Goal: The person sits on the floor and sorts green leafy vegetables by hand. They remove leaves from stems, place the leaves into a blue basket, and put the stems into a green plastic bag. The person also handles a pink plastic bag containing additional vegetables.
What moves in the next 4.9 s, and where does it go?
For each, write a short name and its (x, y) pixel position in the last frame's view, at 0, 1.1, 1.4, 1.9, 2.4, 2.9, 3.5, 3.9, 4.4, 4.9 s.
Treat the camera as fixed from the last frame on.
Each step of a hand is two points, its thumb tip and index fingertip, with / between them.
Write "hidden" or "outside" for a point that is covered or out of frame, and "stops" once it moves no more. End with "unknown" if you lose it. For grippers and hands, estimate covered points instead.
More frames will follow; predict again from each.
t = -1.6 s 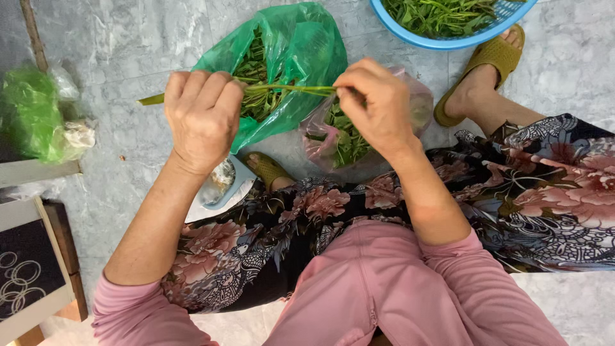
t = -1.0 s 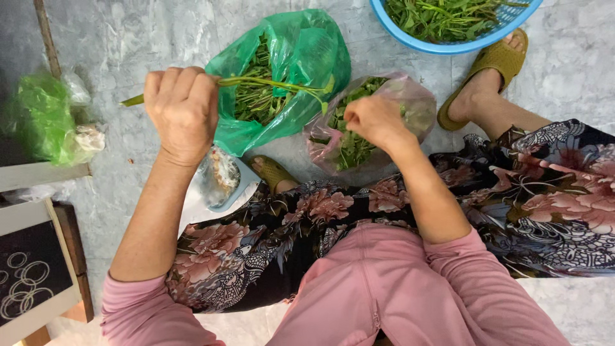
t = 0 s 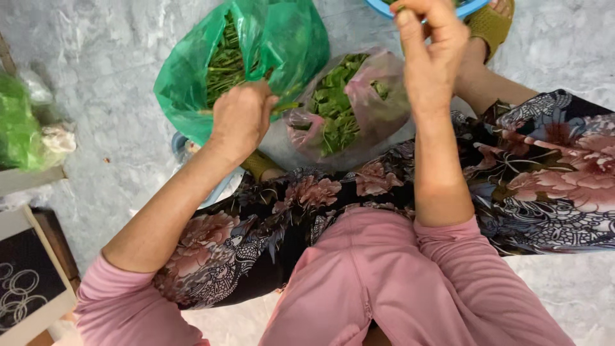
pink plastic bag of leaves: (348, 108) (331, 112) (327, 115) (330, 112) (337, 114) (356, 118) stops
vegetable sprig with large leaves: hidden hidden hidden hidden (214, 101) (132, 93) (288, 64) (302, 65) (267, 87) (261, 94)
left hand: (272, 101)/(266, 103) (291, 169)/(275, 158) (263, 96)/(268, 92) (224, 91)/(227, 88) (159, 107)/(157, 104) (27, 121)/(28, 113) (229, 172)/(217, 143) (256, 107)/(258, 100) (243, 79)/(256, 87) (249, 88)/(248, 94)
right hand: (397, 9)/(392, 8) (357, 99)/(371, 93) (359, 97)/(364, 86) (342, 101)/(342, 78) (341, 98)/(342, 76) (320, 96)/(316, 75) (284, 81)/(274, 73) (288, 86)/(284, 73) (269, 107)/(279, 84) (311, 61)/(300, 42)

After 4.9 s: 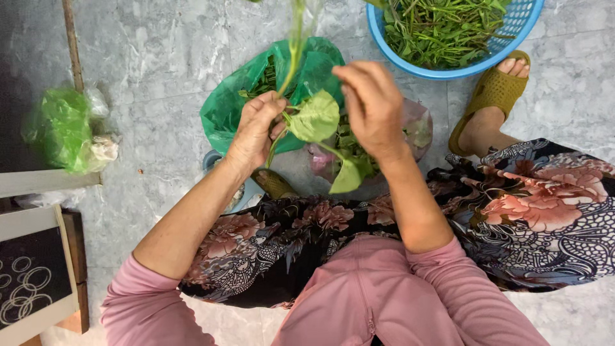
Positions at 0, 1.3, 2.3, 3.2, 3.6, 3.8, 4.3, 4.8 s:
vegetable sprig with large leaves: (293, 108) (301, 105) (304, 123) (322, 127) (312, 119) (321, 111) (368, 128) hidden
left hand: (283, 101)/(281, 106) (280, 115)/(270, 115) (300, 130)/(292, 121) (307, 127)/(296, 128) (302, 127)/(303, 125) (312, 126)/(315, 119) (387, 118)/(388, 115) (335, 115)/(343, 110)
right hand: (340, 82)/(333, 65) (333, 100)/(328, 89) (307, 124)/(304, 112) (387, 68)/(383, 56) (387, 85)/(407, 62) (393, 125)/(402, 86) (411, 103)/(407, 97) (412, 104)/(407, 93)

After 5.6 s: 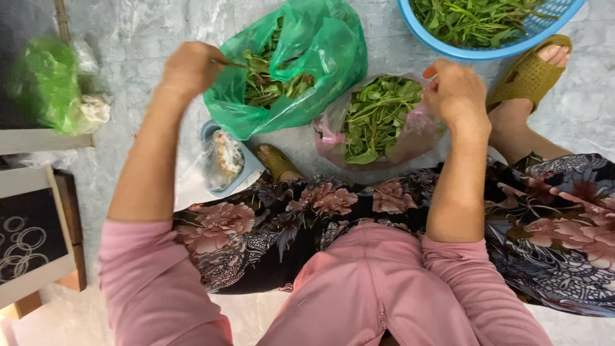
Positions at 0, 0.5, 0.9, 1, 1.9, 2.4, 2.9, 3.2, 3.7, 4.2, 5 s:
thin vegetable sprig with small leaves: (252, 67) (237, 53) (290, 95) (292, 99) (335, 98) (324, 111) (313, 116) (308, 100) (312, 104) (333, 110) (330, 104)
left hand: (220, 68)/(222, 61) (178, 59)/(181, 62) (233, 84)/(232, 83) (240, 85)/(239, 84) (287, 105)/(280, 106) (300, 108)/(291, 100) (304, 116)/(300, 100) (289, 102)/(290, 88) (296, 111)/(298, 102) (286, 87)/(291, 86) (327, 103)/(325, 103)
right hand: (430, 92)/(429, 75) (409, 70)/(413, 58) (338, 101)/(341, 79) (333, 104)/(335, 94) (405, 53)/(396, 54) (330, 108)/(314, 110) (315, 119)/(308, 120) (319, 109)/(317, 106) (332, 95)/(327, 96) (370, 94)/(366, 93) (331, 112)/(330, 117)

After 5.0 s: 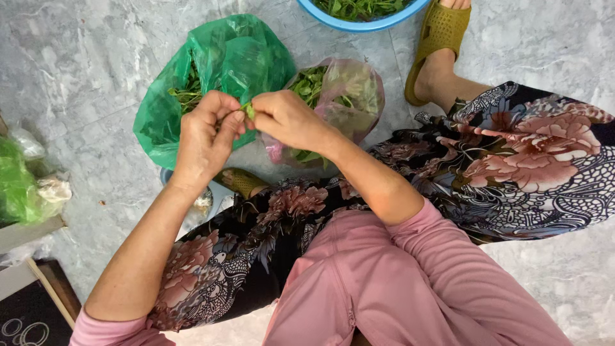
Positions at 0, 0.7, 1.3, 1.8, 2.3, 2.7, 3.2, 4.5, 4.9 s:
green plastic bag of vegetables: (215, 86) (215, 86) (215, 86) (215, 86) (215, 86) (215, 86) (215, 86) (225, 90) (200, 103)
left hand: (242, 112)/(241, 113) (298, 154)/(304, 131) (279, 120)/(283, 104) (300, 94)/(304, 84) outside outside (287, 120)/(290, 111) (177, 129)/(155, 93) (105, 120)/(104, 118)
right hand: (253, 119)/(256, 124) outside outside outside outside outside unknown

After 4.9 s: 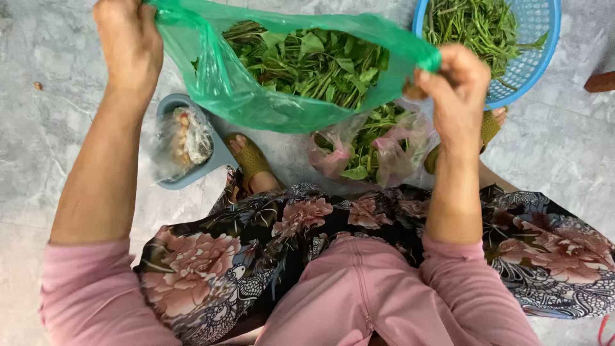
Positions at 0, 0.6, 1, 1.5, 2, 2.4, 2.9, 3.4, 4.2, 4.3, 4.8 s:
green plastic bag of vegetables: (293, 65) (316, 93) (307, 127) (318, 135) (315, 119) (302, 104) (276, 72) (268, 76) (247, 68) (247, 69) (238, 46)
left hand: (144, 3)/(146, 0) (205, 132)/(212, 134) (292, 199)/(295, 201) (304, 197)/(301, 199) (303, 160)/(298, 163) (284, 134)/(284, 127) (292, 129)/(284, 81) (251, 62)/(248, 72) (280, 111)/(241, 49) (274, 107)/(235, 44) (222, 46)/outside
right hand: (423, 71)/(425, 70) (430, 109)/(435, 104) (359, 183)/(356, 173) (361, 188)/(371, 182) (336, 179)/(332, 166) (320, 180)/(294, 140) (285, 85)/(284, 80) (300, 49)/outside (268, 92)/(254, 72) (267, 92)/(257, 70) (297, 23)/outside

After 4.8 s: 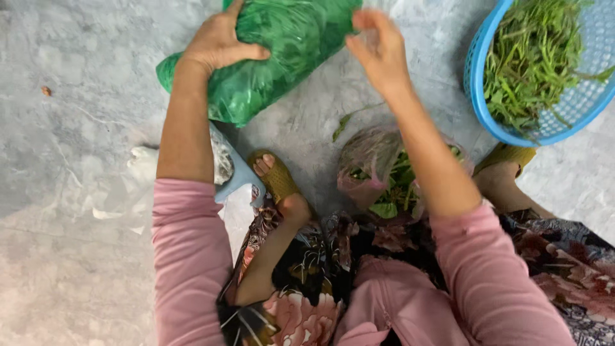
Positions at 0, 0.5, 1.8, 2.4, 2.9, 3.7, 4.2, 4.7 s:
green plastic bag of vegetables: (264, 50) (270, 60) (286, 69) (265, 69) (263, 69) (270, 71) (212, 128) (199, 148)
left hand: (262, 60)/(244, 0) (252, 55)/(242, 25) (280, 97)/(255, 77) (226, 81)/(220, 86) (224, 81)/(218, 85) (250, 94)/(222, 73) (261, 154)/(232, 150) (268, 218)/(252, 206)
right hand: (348, 45)/(356, 16) (288, 123)/(299, 101) (313, 100)/(350, 70) (294, 112)/(324, 72) (300, 115)/(324, 81) (305, 111)/(323, 80) (284, 99)/(280, 58) (439, 137)/(444, 115)

